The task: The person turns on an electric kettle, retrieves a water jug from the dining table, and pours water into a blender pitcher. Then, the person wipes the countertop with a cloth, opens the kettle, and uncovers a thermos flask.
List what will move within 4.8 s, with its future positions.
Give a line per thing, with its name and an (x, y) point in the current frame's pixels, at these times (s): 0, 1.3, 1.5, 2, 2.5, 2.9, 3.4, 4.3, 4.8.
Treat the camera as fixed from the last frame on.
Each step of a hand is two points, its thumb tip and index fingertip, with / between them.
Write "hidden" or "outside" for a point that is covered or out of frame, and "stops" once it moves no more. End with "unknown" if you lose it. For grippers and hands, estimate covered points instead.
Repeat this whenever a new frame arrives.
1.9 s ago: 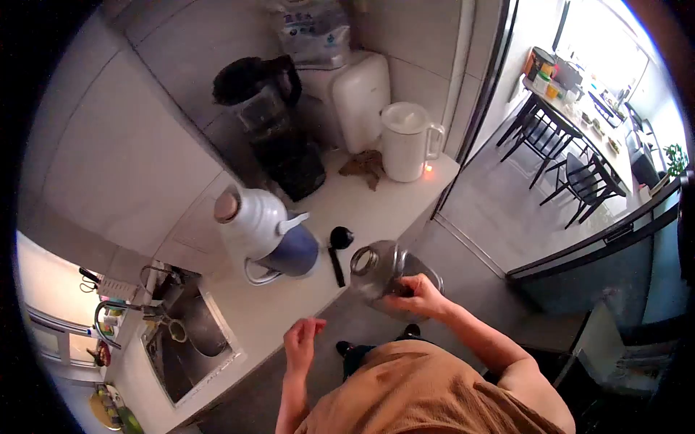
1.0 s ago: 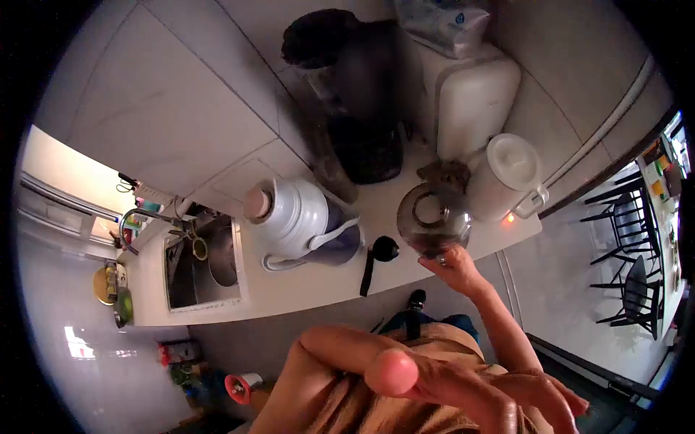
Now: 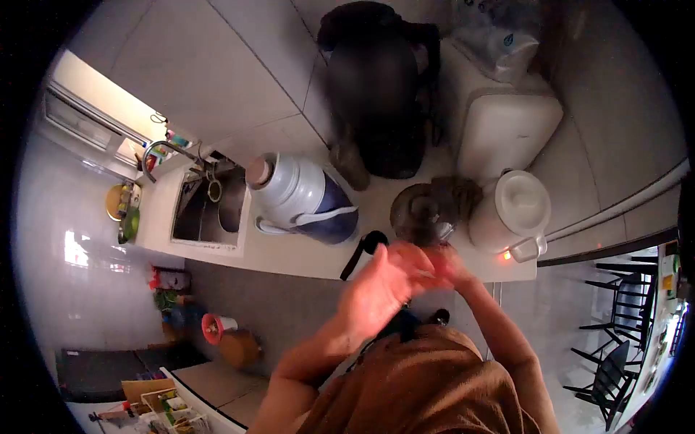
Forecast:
smoky transparent water jug: (421, 214) (423, 218) (423, 218) (423, 218) (424, 218) (402, 212) (390, 213) stops
black jug cap with strap: (372, 244) (374, 244) (379, 237) (358, 211) (353, 216) stops
brown cleaning cloth: (458, 195) (458, 195) (458, 195) (458, 195) (458, 195) (458, 195) (458, 195) (457, 258) (509, 271)
left hand: (366, 249)/(419, 268) (374, 250)/(358, 225) (377, 247)/(373, 221) (374, 241)/(366, 216) (426, 257)/(422, 251) (415, 232)/(412, 244) (401, 231)/(399, 236) stops
right hand: (419, 259)/(419, 243) (469, 294)/(475, 274) (470, 301)/(477, 280) (504, 301)/(517, 284) (505, 295)/(516, 280) (518, 299)/(529, 285) (456, 261)/(465, 238) (458, 281)/(456, 268) (505, 291)/(504, 280)

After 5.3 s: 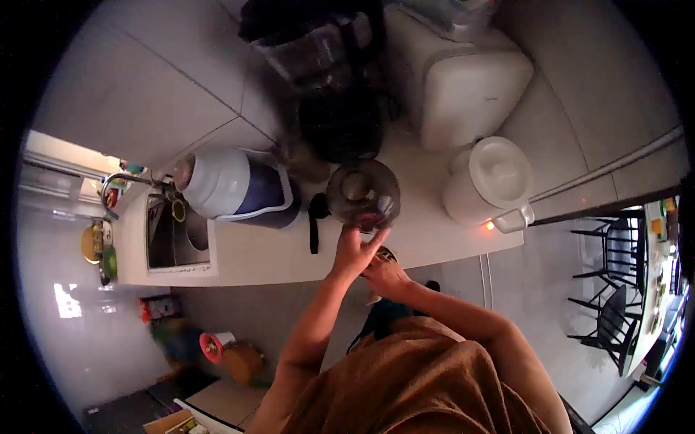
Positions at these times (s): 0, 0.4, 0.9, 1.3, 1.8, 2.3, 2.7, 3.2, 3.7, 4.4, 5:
brown cleaning cloth: (382, 256) (321, 238) (286, 258) (215, 232) (271, 238) (238, 245) (238, 235) (218, 206) (211, 188) (241, 249) (235, 279)
left hand: (381, 231)/(373, 225) (340, 271)/(326, 255) (275, 280)/(272, 270) (232, 251)/(220, 241) (298, 256)/(290, 241) (264, 263)/(256, 253) (263, 248)/(251, 236) (228, 217)/(225, 205) (216, 205)/(211, 193) (244, 263)/(243, 262) (200, 261)/(223, 266)
right hand: (371, 278)/(360, 266) (335, 261)/(329, 243) (386, 266)/(383, 257) (392, 261)/(388, 253) (384, 263)/(380, 253) (428, 285)/(426, 277) (426, 296)/(424, 287) (316, 279)/(317, 271) (287, 295)/(288, 287) (274, 302)/(276, 287) (245, 270)/(246, 266)

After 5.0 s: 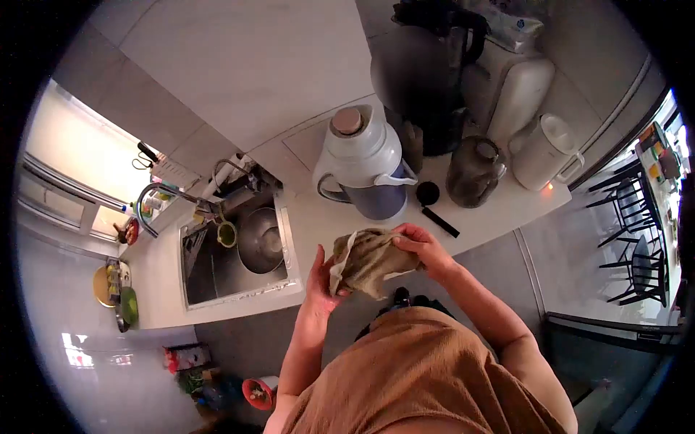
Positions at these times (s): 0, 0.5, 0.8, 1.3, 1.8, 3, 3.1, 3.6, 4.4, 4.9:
brown cleaning cloth: (371, 260) (391, 265) (387, 277) (319, 285) (303, 274) (262, 126) (269, 91) (340, 15) (216, 14) (312, 188)
white and blue thermos flask: (364, 163) (364, 163) (364, 163) (364, 163) (364, 163) (390, 180) (390, 181) (391, 184) (389, 187) (388, 190)
left hand: (321, 248)/(352, 249) (353, 268)/(359, 260) (342, 279)/(349, 281) (296, 277)/(309, 271) (275, 262)/(289, 257) (280, 136)/(267, 125) (290, 103)/(279, 87) (363, 39)/(359, 7) (252, 15)/outside (319, 192)/(318, 181)
right hand: (395, 240)/(391, 239) (412, 249)/(409, 237) (420, 256)/(416, 250) (409, 248)/(401, 233) (318, 215)/(329, 191) (386, 261)/(384, 244) (386, 261)/(386, 243) (390, 253)/(389, 236) (395, 256)/(390, 239) (491, 235)/(487, 227)

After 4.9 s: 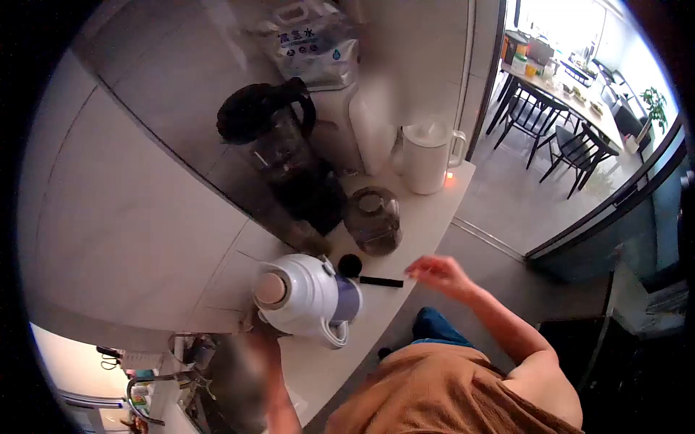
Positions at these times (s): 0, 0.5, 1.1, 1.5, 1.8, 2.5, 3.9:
white electric kettle: (427, 156) (427, 156) (428, 143) (435, 143) (440, 148) (431, 151) (429, 144)
round white kettle lid: (427, 132) (427, 132) (427, 132) (427, 132) (430, 150) (421, 154) (375, 228)
left hand: (261, 322)/(255, 314) (347, 364)/(342, 364) (415, 291)/(410, 289) (435, 124)/(426, 110) (440, 123)/(423, 119) (427, 126)/(415, 128) (374, 195)/(361, 192)
right hand: (418, 275)/(412, 270) (458, 153)/(461, 142) (449, 122)/(449, 126) (446, 112)/(455, 119) (444, 122)/(455, 128) (437, 123)/(450, 129) (452, 124)/(454, 130)

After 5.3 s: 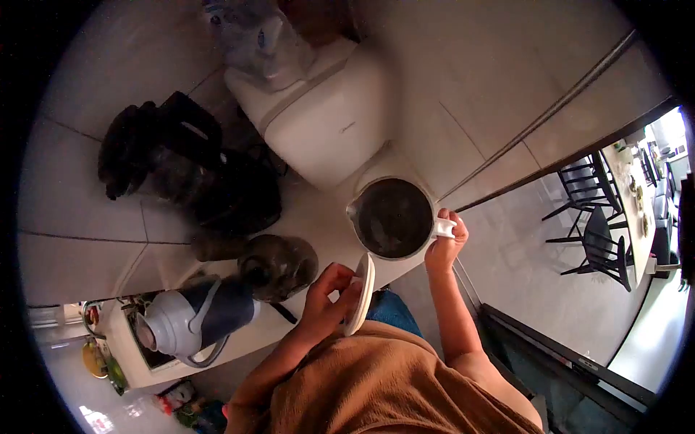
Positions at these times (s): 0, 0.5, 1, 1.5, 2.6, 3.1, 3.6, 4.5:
white electric kettle: (393, 219) (392, 221) (379, 229) (400, 211) (398, 215) (408, 218) (402, 215) (402, 215)
round white kettle lid: (361, 294) (374, 298) (370, 299) (332, 309) (362, 306) (400, 221) (403, 216) (400, 216)
left hand: (358, 284)/(354, 281) (375, 291)/(378, 239) (371, 285)/(361, 250) (329, 303)/(322, 262) (363, 303)/(360, 279) (405, 222)/(400, 210) (413, 216)/(406, 207) (305, 329)/(297, 332)
right hand: (444, 210)/(443, 231) (440, 209)/(440, 229) (428, 211)/(428, 227) (448, 203)/(445, 219) (444, 216)/(441, 220) (441, 241)/(449, 230) (441, 258)/(447, 245) (396, 285)/(395, 275)

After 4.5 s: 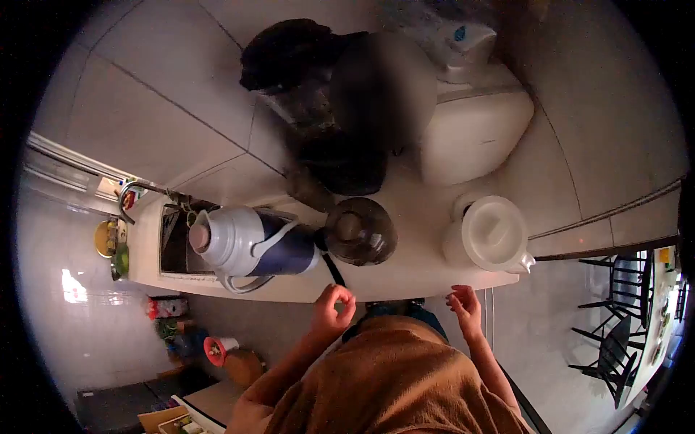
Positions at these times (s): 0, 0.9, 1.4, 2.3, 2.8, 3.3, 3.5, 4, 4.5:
black jug cap with strap: (324, 247) (324, 247) (331, 219) stops
white and blue thermos flask: (252, 245) (252, 245) (252, 245) (252, 245) (252, 245) (252, 245) (251, 243) (252, 240) (232, 239)
left hand: (357, 300)/(349, 299) (343, 283)/(334, 261) (346, 264)/(340, 241) (319, 297)/(316, 281) (328, 292)/(328, 281) (274, 285)/(272, 278) (262, 280)/(270, 278) (246, 276)/(253, 275) (201, 277)/(197, 271)
right hand: (452, 297)/(454, 288) (363, 279)/(371, 260) (361, 269)/(369, 260) (392, 284)/(400, 269) (447, 296)/(452, 287) (429, 283)/(433, 274) (426, 282)/(429, 273) (429, 287)/(433, 276) (423, 288)/(426, 279)

